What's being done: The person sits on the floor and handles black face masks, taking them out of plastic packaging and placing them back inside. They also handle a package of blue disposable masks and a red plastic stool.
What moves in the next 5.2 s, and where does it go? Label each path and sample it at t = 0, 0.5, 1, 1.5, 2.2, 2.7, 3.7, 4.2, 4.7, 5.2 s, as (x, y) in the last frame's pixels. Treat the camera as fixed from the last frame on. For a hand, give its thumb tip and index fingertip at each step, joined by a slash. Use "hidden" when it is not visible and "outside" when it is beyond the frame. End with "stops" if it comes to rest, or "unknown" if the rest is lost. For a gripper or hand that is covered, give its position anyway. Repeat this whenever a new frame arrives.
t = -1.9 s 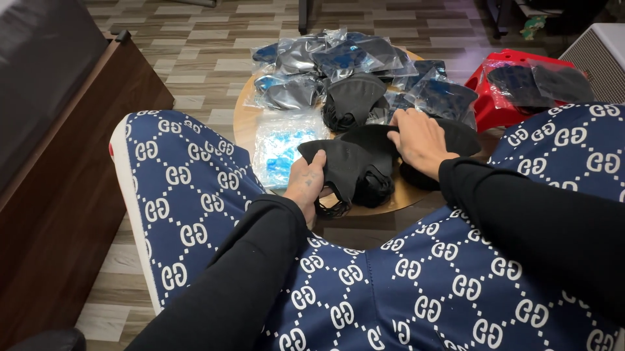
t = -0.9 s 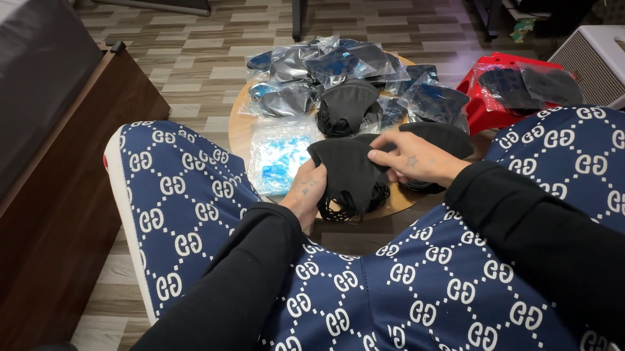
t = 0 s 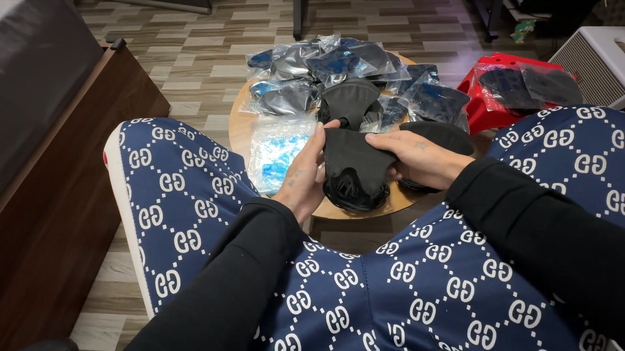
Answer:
stack of black face masks: (356, 164) (348, 167) (330, 168) (329, 167) (355, 170) (358, 168) (341, 165) (332, 167) (330, 167) (347, 171)
left hand: (319, 124)/(337, 120) (337, 150)/(339, 159) (317, 155)/(313, 160) (316, 152)/(309, 157) (355, 148)/(347, 152) (342, 135)/(345, 150) (326, 153)/(326, 163) (316, 155)/(311, 162) (313, 155)/(307, 160) (330, 149)/(321, 155)
right hand: (367, 138)/(360, 157) (359, 142)/(362, 156) (376, 159)/(380, 130) (386, 129)/(384, 125) (375, 152)/(380, 151) (371, 142)/(370, 151) (369, 144)/(371, 152) (377, 157)/(384, 133) (386, 127)/(389, 121) (375, 150)/(373, 150)

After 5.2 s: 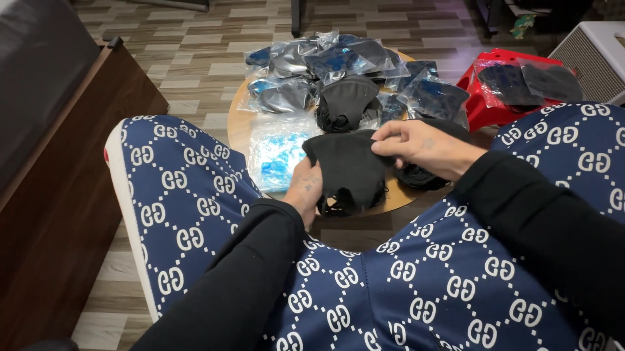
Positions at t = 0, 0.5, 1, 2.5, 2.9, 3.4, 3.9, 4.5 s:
stack of black face masks: (347, 168) (353, 166) (360, 159) (333, 165) (325, 159) (348, 165) (355, 163) (359, 158)
black face mask: hidden hidden (438, 135) (438, 135) (392, 126) (348, 160) (355, 161) hidden
left hand: (329, 145)/(320, 152) (340, 119)/(342, 139) (324, 117)/(340, 114) (320, 151)/(314, 157) (308, 150)/(303, 157) (348, 146)/(333, 149) (344, 127)/(342, 145) (322, 116)/(340, 112)
right hand: (374, 146)/(373, 147) (375, 148)/(383, 147) (376, 137)/(370, 155) (379, 139)/(384, 126) (409, 113)/(406, 110) (374, 149)/(379, 146) (371, 147)/(380, 142) (370, 132)/(366, 154)

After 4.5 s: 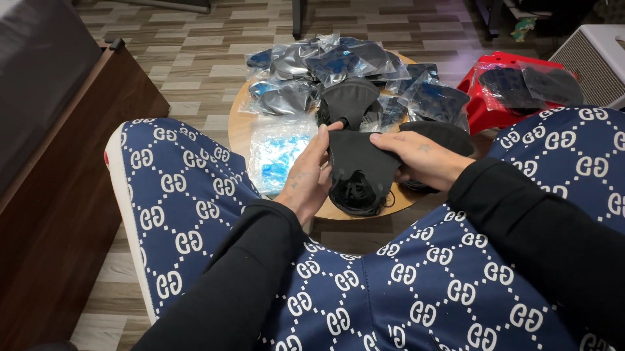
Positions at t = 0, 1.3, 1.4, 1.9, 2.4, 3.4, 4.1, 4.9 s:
stack of black face masks: (361, 164) (338, 167) (337, 166) (335, 163) (353, 165) (363, 160) (337, 167) (331, 157)
black face mask: hidden hidden hidden hidden hidden (442, 137) (442, 137) (401, 130)
left hand: (325, 123)/(343, 118) (325, 151)/(314, 157) (324, 152)/(314, 156) (319, 149)/(313, 156) (341, 135)/(339, 144) (325, 122)/(343, 119) (323, 151)/(314, 159) (317, 142)/(308, 148)
right hand: (373, 138)/(368, 159) (381, 150)/(389, 134) (383, 143)/(388, 134) (394, 131)/(388, 138) (379, 149)/(379, 160) (372, 136)/(368, 157) (378, 152)/(384, 130) (420, 113)/(418, 112)

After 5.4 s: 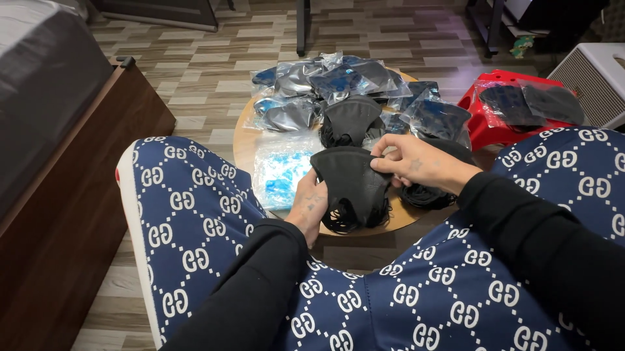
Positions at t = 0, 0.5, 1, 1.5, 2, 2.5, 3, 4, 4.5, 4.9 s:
stack of black face masks: (350, 180) (359, 179) (362, 173) (373, 179) (375, 161) (379, 162) (377, 165) (407, 127) (401, 162) (371, 182)
clear plastic bag: hidden hidden hidden hidden (292, 167) (292, 167) (299, 166) (356, 165) (365, 174) (366, 181)
left hand: (344, 161)/(328, 160) (342, 141)/(338, 158) (329, 131)/(343, 135) (354, 159)/(350, 155) (333, 156)/(315, 158) (307, 162)/(287, 158) (285, 164)/(266, 157) (354, 151)/(346, 142) (372, 165)/(351, 168) (382, 166)/(376, 137)
right hand: (373, 166)/(374, 163) (377, 165)/(386, 171) (373, 151)/(374, 171) (375, 154)/(376, 166) (377, 149)/(378, 149) (382, 155)/(382, 150) (380, 154)/(381, 150) (392, 116)/(387, 105) (377, 163)/(372, 153) (376, 167)/(370, 165)

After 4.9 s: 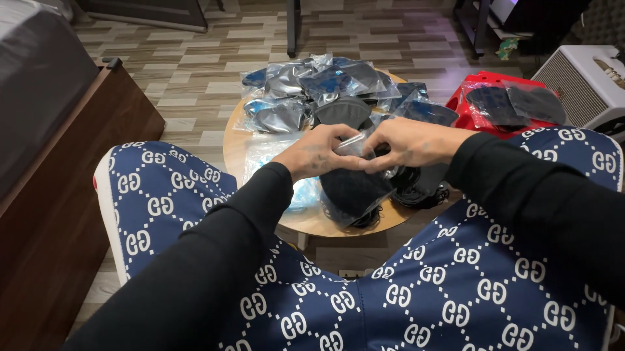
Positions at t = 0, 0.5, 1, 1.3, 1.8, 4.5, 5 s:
stack of black face masks: (359, 183) (364, 151) (359, 151) (334, 139) (377, 120) hidden hidden
clear plastic bag: (353, 183) (357, 151) (358, 153) (333, 133) (374, 115) hidden hidden
left hand: (370, 167)/(364, 139) (354, 151)/(343, 139) (364, 152)/(354, 148) (334, 127)/(323, 128) (363, 106)/(362, 116) (343, 183)/(339, 180) (339, 190)/(337, 187)
right hand: (365, 169)/(359, 167) (383, 148)/(374, 144) (365, 142)/(367, 148) (404, 123)/(402, 133) (384, 153)/(380, 158) (616, 350)/(600, 329) unknown

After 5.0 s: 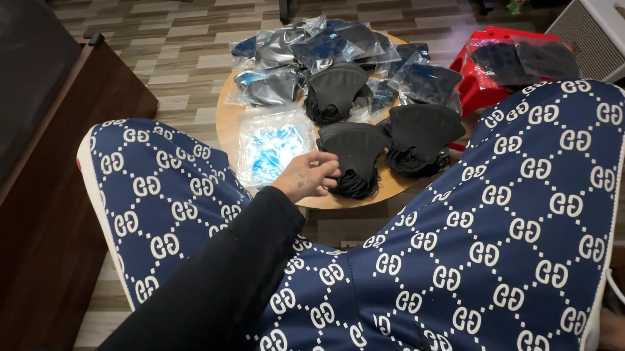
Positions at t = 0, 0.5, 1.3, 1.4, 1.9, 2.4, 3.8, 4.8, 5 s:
black face mask: (425, 130) (425, 130) (417, 121) (421, 119) (369, 158) (330, 164) (342, 167) (351, 151) (353, 154)
black face mask: hidden hidden hidden hidden hidden (417, 131) (351, 162) (355, 148) (357, 151)
left hand: (336, 163)/(334, 160) (295, 129)/(298, 163) (323, 146)/(317, 172) (324, 147)/(316, 173) (365, 129)/(352, 137) (328, 152)/(321, 155) (335, 138)/(333, 146) (314, 121)/(334, 111) (319, 120)/(340, 114)

